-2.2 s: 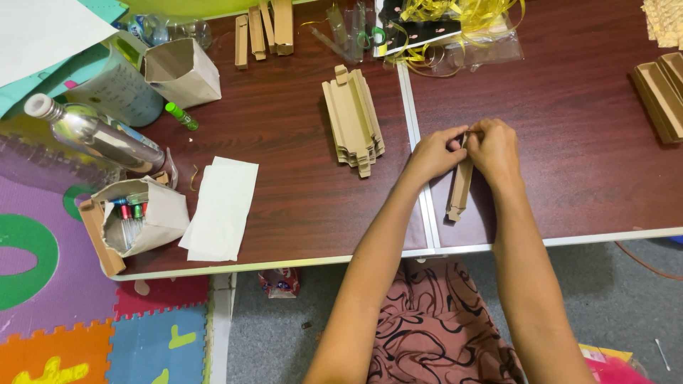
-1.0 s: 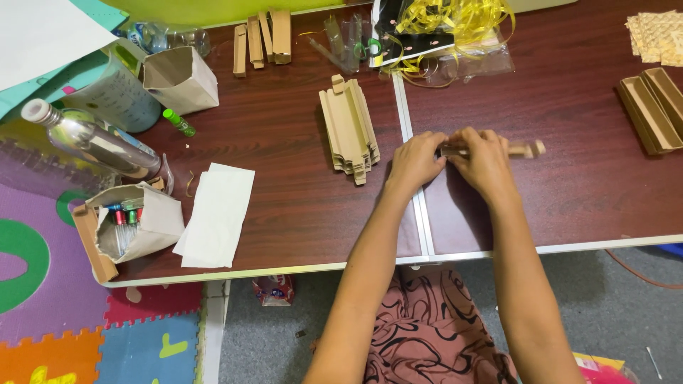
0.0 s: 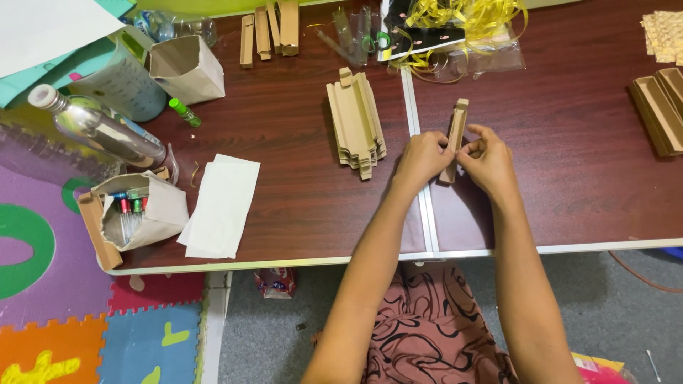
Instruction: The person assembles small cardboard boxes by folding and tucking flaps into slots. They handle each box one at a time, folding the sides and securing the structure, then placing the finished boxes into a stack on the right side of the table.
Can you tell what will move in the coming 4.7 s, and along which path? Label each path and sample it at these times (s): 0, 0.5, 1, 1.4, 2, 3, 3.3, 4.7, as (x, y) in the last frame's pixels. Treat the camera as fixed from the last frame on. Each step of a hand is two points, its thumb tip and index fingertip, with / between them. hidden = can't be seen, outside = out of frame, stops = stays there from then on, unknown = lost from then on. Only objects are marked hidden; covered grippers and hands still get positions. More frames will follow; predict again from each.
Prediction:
narrow brown cardboard box: (455, 144) (458, 163) (457, 169) (457, 172) (458, 176) (458, 178) (459, 180) (466, 151)
left hand: (452, 153)/(450, 145) (467, 171)/(451, 139) (457, 161)/(453, 136) (456, 165)/(447, 129) (451, 166)/(451, 138) (457, 169)/(451, 143) (455, 171)/(454, 145) (444, 153)/(452, 129)
right hand: (457, 155)/(467, 128) (463, 159)/(464, 134) (461, 157)/(459, 136) (458, 149)/(459, 141) (463, 143)/(463, 137) (461, 145)/(461, 140) (459, 146)/(460, 142) (454, 158)/(455, 136)

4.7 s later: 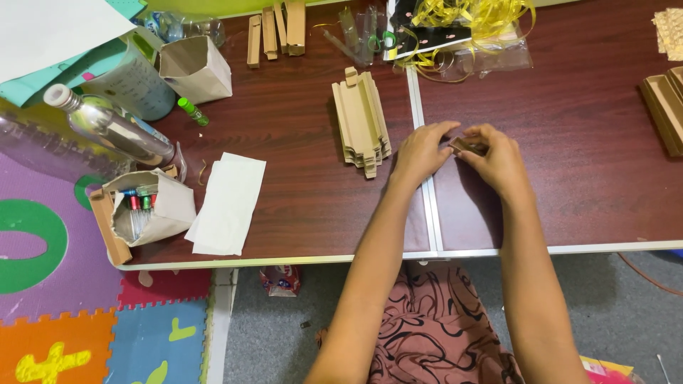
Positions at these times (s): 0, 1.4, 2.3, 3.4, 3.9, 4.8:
narrow brown cardboard box: (473, 149) (461, 138) (451, 136) (476, 130) (468, 142) (453, 136)
left hand: (451, 151)/(458, 127) (454, 144)/(457, 141) (461, 145)/(464, 143) (462, 150)/(464, 146) (455, 149)/(456, 145) (463, 152)/(466, 148)
right hand: (460, 156)/(462, 134) (472, 147)/(474, 145) (470, 148)/(475, 149) (471, 153)/(472, 141) (476, 150)/(479, 148) (472, 153)/(478, 154)

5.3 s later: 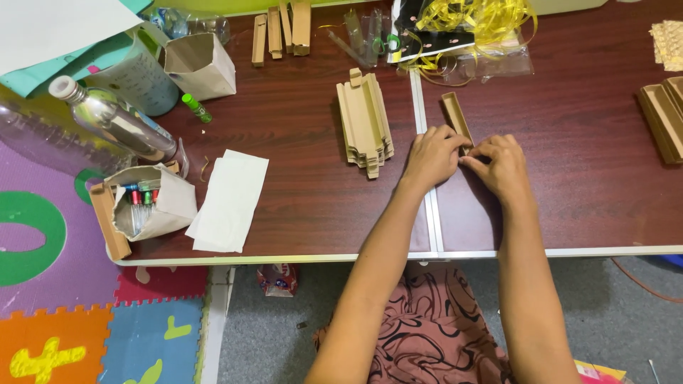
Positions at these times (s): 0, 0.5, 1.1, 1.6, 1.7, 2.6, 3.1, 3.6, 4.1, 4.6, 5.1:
narrow brown cardboard box: (458, 125) (472, 130) (492, 142) (462, 145) (459, 144) (456, 145) (449, 136) (478, 136) (481, 137) (480, 126) (476, 129)
left hand: (455, 152)/(468, 147) (461, 152)/(466, 149) (456, 155)/(459, 152) (457, 154)/(458, 151) (461, 155)/(461, 154) (457, 154)/(460, 152) (454, 153)/(459, 148) (472, 167)/(483, 137) (515, 248)/(539, 241) (403, 221)/(414, 215) (368, 221)/(375, 218)

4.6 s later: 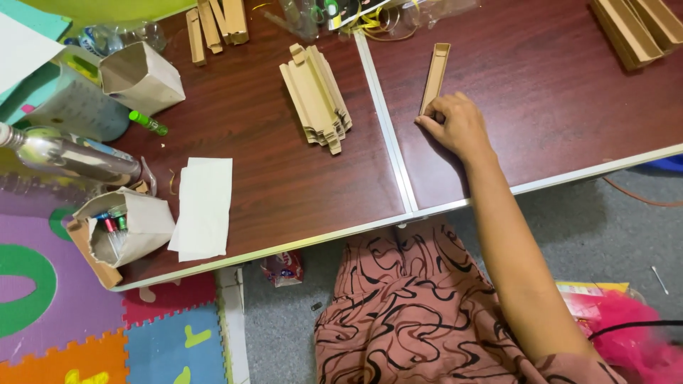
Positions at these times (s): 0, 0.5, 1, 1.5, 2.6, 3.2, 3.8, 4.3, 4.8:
narrow brown cardboard box: (434, 82) (430, 86) (432, 85) (438, 84) (433, 106) (419, 105) (434, 89) (446, 84) (442, 108)
left hand: (369, 200)/(378, 192) (335, 208)/(340, 203) (439, 160)/(448, 154) (414, 117)/(422, 111) (424, 112)/(426, 110) (425, 116)/(429, 111) (425, 119)/(437, 109) (435, 115)/(436, 110) (427, 124)/(424, 121)
right hand: (419, 122)/(429, 118) (416, 124)/(425, 120) (416, 125)/(426, 120) (445, 100)/(445, 92) (444, 111)/(447, 108) (445, 118)/(448, 116) (435, 124)/(440, 122) (434, 124)/(442, 111) (447, 116)/(452, 109)

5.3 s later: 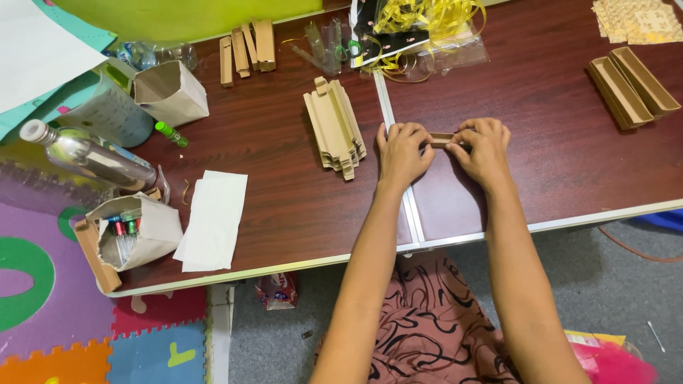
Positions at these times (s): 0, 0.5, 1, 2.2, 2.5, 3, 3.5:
narrow brown cardboard box: (440, 140) (434, 140) (422, 134) (442, 143) (439, 140) (429, 139) (436, 122)
left hand: (428, 149)/(429, 144) (434, 151)/(437, 147) (429, 149)/(433, 145) (430, 153)/(430, 149) (426, 149)/(426, 146) (436, 151)/(440, 146) (436, 148)/(444, 142)
right hand: (450, 147)/(454, 145) (449, 149)/(452, 146) (443, 160)/(450, 155) (449, 151)/(452, 148) (455, 150)/(458, 147) (449, 155)/(454, 153) (443, 156)/(451, 153)

